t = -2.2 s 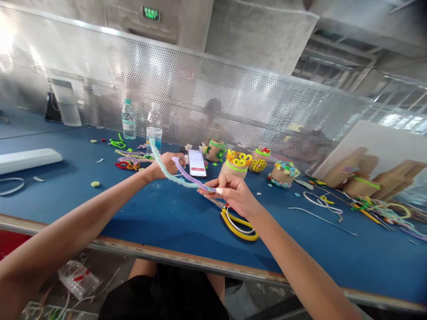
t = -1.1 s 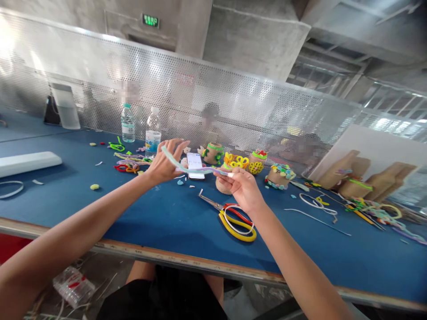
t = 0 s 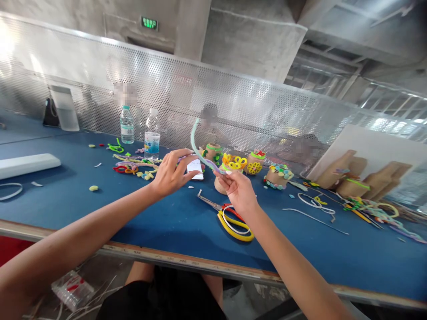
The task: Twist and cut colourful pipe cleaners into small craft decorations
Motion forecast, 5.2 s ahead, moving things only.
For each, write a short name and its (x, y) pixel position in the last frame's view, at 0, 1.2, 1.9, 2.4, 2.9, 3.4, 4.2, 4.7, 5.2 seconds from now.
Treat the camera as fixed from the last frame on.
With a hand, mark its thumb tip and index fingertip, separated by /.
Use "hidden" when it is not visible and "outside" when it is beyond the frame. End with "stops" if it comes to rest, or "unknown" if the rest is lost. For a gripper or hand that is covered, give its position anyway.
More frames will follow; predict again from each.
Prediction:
purple pipe cleaner: (206, 162) (208, 173) (214, 201) (218, 187) (216, 183) (209, 170) (92, 222) (103, 225) (196, 203)
light blue pipe cleaner: (197, 153) (180, 164) (211, 176) (189, 155) (159, 180) (159, 180) (159, 180) (156, 185) (196, 195)
left hand: (200, 172)/(197, 158) (198, 172)/(203, 169) (199, 176)/(205, 177) (176, 155)/(182, 159) unknown
right hand: (226, 170)/(230, 173) (213, 178)/(213, 171) (214, 179)/(218, 186) (235, 170)/(236, 178) (222, 171)/(222, 170) (234, 165)/(227, 180) (178, 207)/(175, 244) (176, 217)/(172, 215) (197, 206)/(196, 200)

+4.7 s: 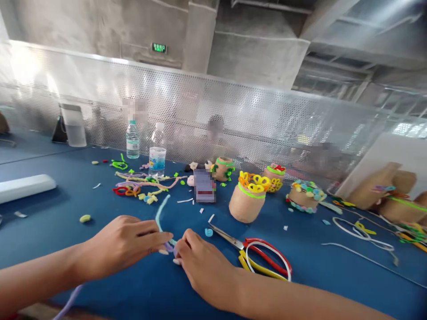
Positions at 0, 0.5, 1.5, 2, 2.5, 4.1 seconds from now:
purple pipe cleaner: (79, 289) (210, 240) (223, 235) (219, 236) (218, 235) (206, 225)
light blue pipe cleaner: (159, 218) (209, 230) (191, 201) (185, 201) (185, 205) (181, 216)
red and yellow scissors: (252, 254) (252, 254) (252, 254) (252, 254) (252, 254) (245, 260)
left hand: (161, 244)/(173, 237) (199, 230)/(210, 233) (212, 230)/(228, 227) (205, 235)/(220, 232) (207, 233)/(217, 233) (214, 230)/(216, 230)
right hand: (184, 260)/(178, 257) (211, 244)/(210, 235) (225, 244)/(215, 223) (223, 244)/(217, 230) (220, 241)/(219, 231) (254, 272)/(238, 239)

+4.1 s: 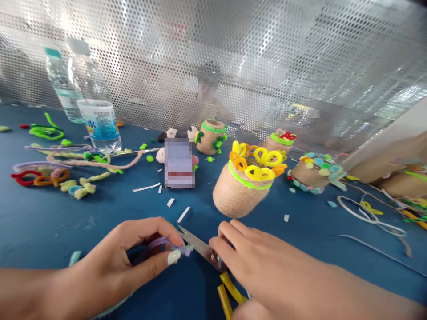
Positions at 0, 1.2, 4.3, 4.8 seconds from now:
purple pipe cleaner: (159, 244) (159, 247) (167, 254) (64, 163)
light blue pipe cleaner: (75, 259) (67, 260) (135, 271) (135, 220)
red and yellow scissors: (225, 274) (326, 247) (326, 244) (326, 244)
right hand: outside/(217, 256) (292, 232)/(289, 238) (204, 265)/(202, 286) (202, 270)/(197, 286)

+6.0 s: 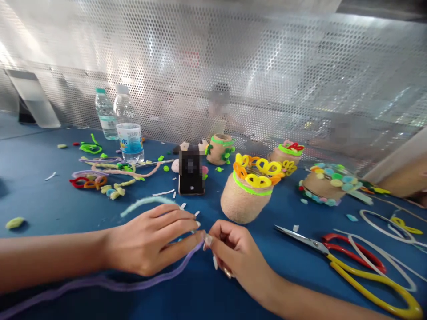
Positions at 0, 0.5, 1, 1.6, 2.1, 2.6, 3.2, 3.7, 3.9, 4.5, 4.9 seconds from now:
purple pipe cleaner: (110, 284) (168, 274) (168, 275) (164, 277) (145, 275) (128, 276) (140, 277) (129, 278) (129, 279) (144, 280) (153, 276)
light blue pipe cleaner: (160, 201) (142, 207) (132, 213) (128, 216) (132, 212) stops
left hand: (182, 246)/(199, 241) (185, 237)/(196, 237) (186, 237)/(194, 242) (186, 240)/(192, 245) (186, 235)/(196, 236) (187, 235)/(196, 236) (189, 239)/(196, 238) (188, 240)/(190, 243) (188, 242)/(186, 248) (186, 245)/(188, 247) (182, 242)/(198, 237)
right hand: (202, 237)/(211, 249) (197, 242)/(201, 252) (192, 245)/(201, 253) (192, 242)/(199, 253) (195, 241)/(201, 250) (197, 246)/(203, 253) (201, 240)/(204, 250) (198, 234)/(202, 247) (195, 244)/(197, 235) (202, 239)/(201, 256) (200, 234)/(206, 256)

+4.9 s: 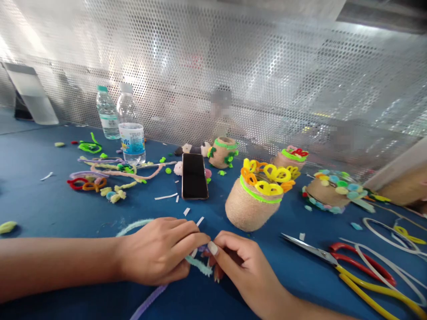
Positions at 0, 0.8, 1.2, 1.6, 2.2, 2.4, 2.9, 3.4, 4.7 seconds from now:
purple pipe cleaner: (157, 292) (154, 290) (133, 307) outside (161, 283) (153, 267) (183, 281) (224, 297) (216, 267)
light blue pipe cleaner: (143, 222) (140, 223) (202, 269) hidden (109, 225) hidden hidden hidden hidden
left hand: (188, 253)/(206, 247) (197, 252)/(195, 250) (182, 245)/(194, 252) (149, 271)/(160, 263) (136, 195)/(158, 196) (84, 215)/(130, 193) outside (200, 268)/(225, 250) (198, 252)/(201, 248)
right hand: (208, 244)/(214, 268) (203, 253)/(208, 265) (223, 251)/(230, 274) (321, 294)/(316, 310) (269, 256)/(263, 264) (263, 262)/(254, 264) (241, 277)/(234, 270) outside/(223, 302) (241, 315)/(232, 310)

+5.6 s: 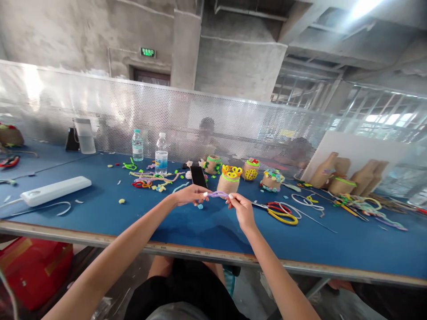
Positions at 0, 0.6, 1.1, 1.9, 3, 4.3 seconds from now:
purple pipe cleaner: (217, 194) (216, 195) (215, 191) (205, 179) (182, 170) (192, 171)
red and yellow scissors: (275, 211) (275, 211) (275, 211) (275, 211) (275, 211) (213, 202)
left hand: (209, 194)/(214, 195) (207, 190)/(202, 199) (202, 187)/(205, 184) (200, 179)/(204, 179) (181, 179)/(183, 170) (192, 172)/(195, 176)
right hand: (230, 195)/(228, 200) (229, 197)/(227, 202) (229, 196)/(227, 201) (211, 189)/(209, 194) (274, 205)/(274, 199) (221, 196)/(203, 201)

